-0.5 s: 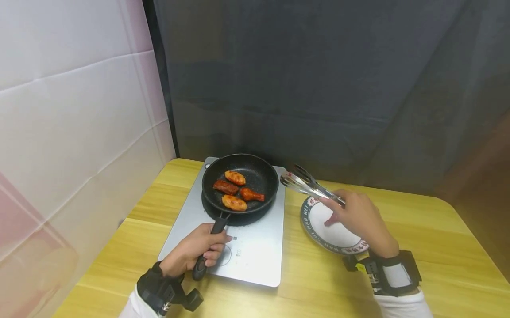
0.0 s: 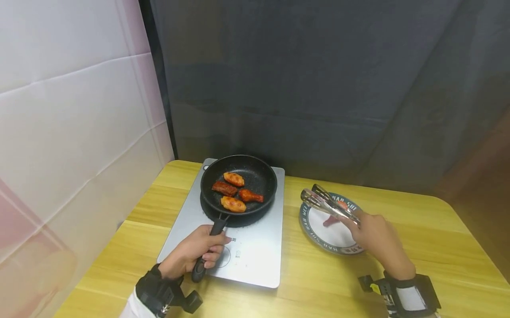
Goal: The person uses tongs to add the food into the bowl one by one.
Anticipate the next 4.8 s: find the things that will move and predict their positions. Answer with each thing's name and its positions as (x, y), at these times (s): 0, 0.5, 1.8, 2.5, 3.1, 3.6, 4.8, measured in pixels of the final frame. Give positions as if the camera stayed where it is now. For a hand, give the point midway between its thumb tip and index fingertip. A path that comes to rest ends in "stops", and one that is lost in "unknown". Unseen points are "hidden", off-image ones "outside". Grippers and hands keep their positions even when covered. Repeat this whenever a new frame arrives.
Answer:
metal tongs: (333, 207) (350, 225) (355, 227) (353, 231) (349, 220) (346, 210) (286, 184)
dark red sausage piece: (331, 222) (331, 222) (331, 222) (327, 216) (323, 205) (313, 198) (258, 180)
right hand: (350, 217) (370, 236) (376, 243) (376, 247) (375, 238) (369, 227) (311, 194)

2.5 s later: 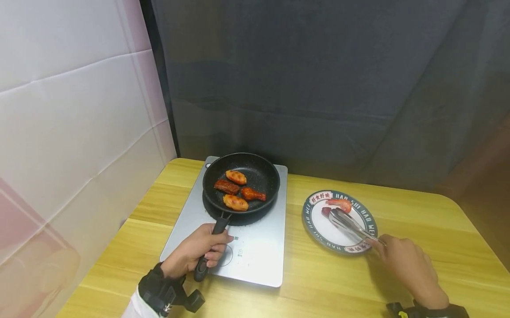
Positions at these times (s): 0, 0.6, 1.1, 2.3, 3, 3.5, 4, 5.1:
metal tongs: (357, 230) (353, 219) (350, 209) (288, 183) (282, 182) (286, 180) (318, 183) (359, 208)
dark red sausage piece: (331, 215) (326, 204) (316, 196) (261, 179) (258, 183) stops
right hand: (381, 247) (380, 238) (374, 226) (314, 193) (303, 192) (310, 194) (341, 201) (373, 216)

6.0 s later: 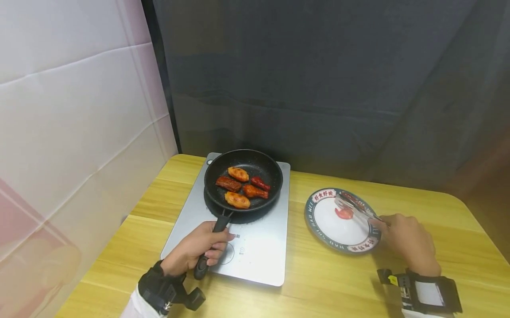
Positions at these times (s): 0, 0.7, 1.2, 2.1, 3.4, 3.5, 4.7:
metal tongs: (363, 211) (362, 209) (354, 200) (310, 164) (270, 164) (270, 165) (276, 158)
shrimp: (343, 211) (343, 211) (331, 199) (292, 170) (260, 171) (260, 172) (254, 170)
right hand: (379, 220) (379, 218) (373, 209) (333, 176) (288, 167) (286, 168) (295, 167)

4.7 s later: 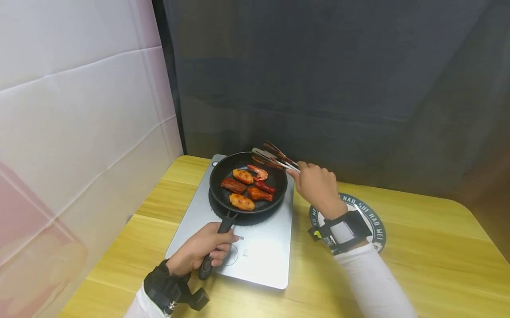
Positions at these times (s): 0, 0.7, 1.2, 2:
metal tongs: (281, 161) (317, 181) (356, 211) (380, 239)
right hand: (300, 170) (340, 196) (379, 227) (405, 254)

